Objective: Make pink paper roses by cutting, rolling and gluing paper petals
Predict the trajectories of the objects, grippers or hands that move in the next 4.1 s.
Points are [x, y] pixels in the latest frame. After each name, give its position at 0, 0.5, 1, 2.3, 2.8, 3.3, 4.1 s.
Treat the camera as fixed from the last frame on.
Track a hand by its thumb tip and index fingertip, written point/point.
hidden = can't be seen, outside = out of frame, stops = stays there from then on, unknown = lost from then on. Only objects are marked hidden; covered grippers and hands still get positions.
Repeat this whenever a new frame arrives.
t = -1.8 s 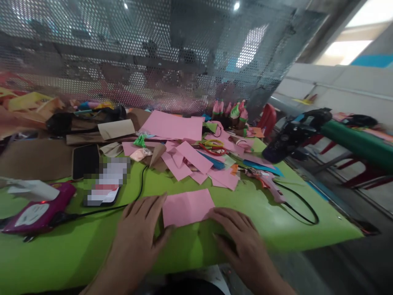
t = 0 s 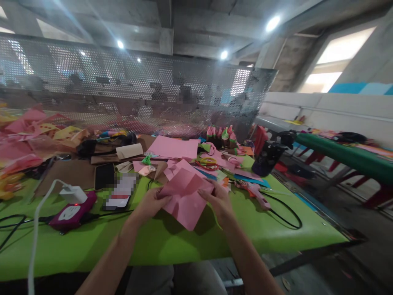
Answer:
pink paper square: [186, 197] [185, 204] [183, 206] [196, 209] [198, 209] [193, 189] [197, 191]
left hand: [174, 198]/[176, 192] [168, 196]/[171, 189] [162, 177]/[170, 175] [190, 197]/[190, 203] [186, 202]/[186, 206] [175, 190]/[177, 193] [179, 191]/[185, 187]
right hand: [200, 190]/[202, 179] [204, 190]/[205, 187] [208, 195]/[206, 194] [200, 189]/[199, 189] [214, 182]/[213, 185] [212, 182]/[214, 179] [196, 191]/[194, 189]

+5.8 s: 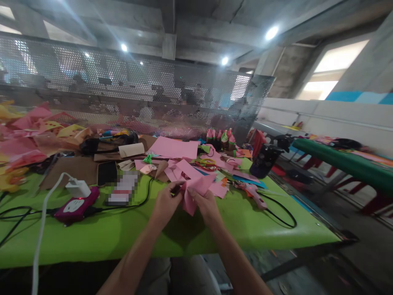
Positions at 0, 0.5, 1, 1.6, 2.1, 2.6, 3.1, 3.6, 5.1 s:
left hand: [183, 190]/[185, 183] [177, 192]/[181, 187] [181, 188]/[183, 184] [187, 190]/[189, 184] [190, 193]/[191, 183] [185, 197]/[189, 183] [182, 193]/[184, 178] [179, 194]/[186, 178] [175, 185]/[176, 183]
right hand: [188, 188]/[188, 189] [190, 188]/[188, 189] [188, 187]/[188, 196] [191, 186]/[188, 195] [191, 186]/[188, 197] [199, 182]/[196, 184] [207, 182]/[206, 182] [191, 190]/[189, 182] [194, 184]/[195, 184]

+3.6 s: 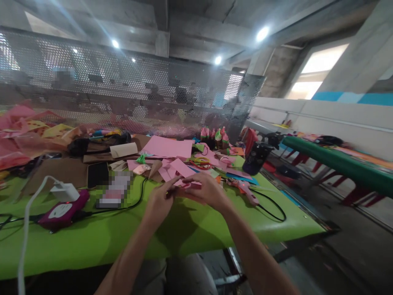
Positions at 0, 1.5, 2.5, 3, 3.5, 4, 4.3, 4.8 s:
pink paper square: [187, 186] [186, 191] [184, 191] [186, 191] [187, 192] [184, 191] [184, 193] [186, 196]
left hand: [173, 193]/[180, 177] [169, 185]/[170, 183] [167, 182]/[167, 179] [174, 185]/[172, 183] [170, 183]/[168, 185] [175, 190]/[180, 189] [176, 190]/[180, 191] [180, 192]/[182, 197]
right hand: [185, 189]/[183, 181] [188, 182]/[189, 183] [188, 183]/[189, 184] [190, 184]/[190, 185] [190, 184]/[190, 185] [184, 187]/[183, 184] stops

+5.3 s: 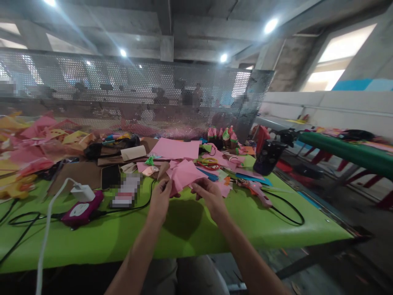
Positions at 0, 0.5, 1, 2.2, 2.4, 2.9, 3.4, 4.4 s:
pink paper square: [184, 177] [188, 173] [185, 175] [198, 185] [198, 185] [191, 179] [191, 181] [195, 187]
left hand: [175, 179]/[176, 183] [186, 187]/[187, 183] [186, 186]/[188, 187] [192, 191]/[193, 195] [192, 192]/[195, 193] [184, 188]/[188, 190] [182, 191]/[185, 194] [178, 184]/[181, 190]
right hand: [193, 184]/[194, 185] [189, 186]/[191, 189] [192, 186]/[189, 185] [190, 191]/[192, 188] [192, 190]/[193, 188] [192, 189]/[190, 187] [204, 177]/[214, 164] [195, 176]/[196, 178]

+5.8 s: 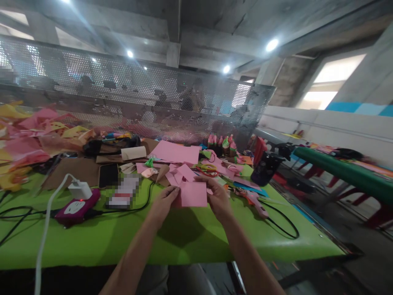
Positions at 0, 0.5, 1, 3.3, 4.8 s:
pink paper square: [193, 194] [192, 201] [190, 202] [183, 194] [187, 204]
right hand: [201, 191]/[195, 180] [195, 189]/[190, 190] [192, 191]/[187, 191] [194, 193]/[196, 184] [204, 194]/[203, 189]

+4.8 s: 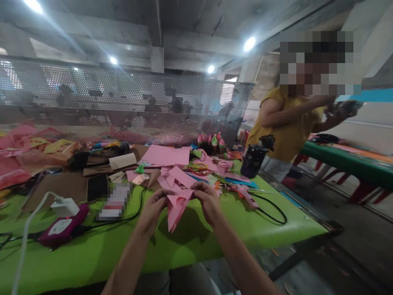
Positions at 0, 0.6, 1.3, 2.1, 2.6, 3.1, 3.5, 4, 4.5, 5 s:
right hand: [194, 193]/[192, 188] [188, 189]/[189, 192] [197, 183]/[196, 185] [177, 197]/[173, 193] [180, 192]/[178, 193] [183, 191]/[185, 191] [186, 189]/[188, 190] [185, 192]/[187, 181] [184, 191]/[185, 192] [182, 193]/[184, 193]

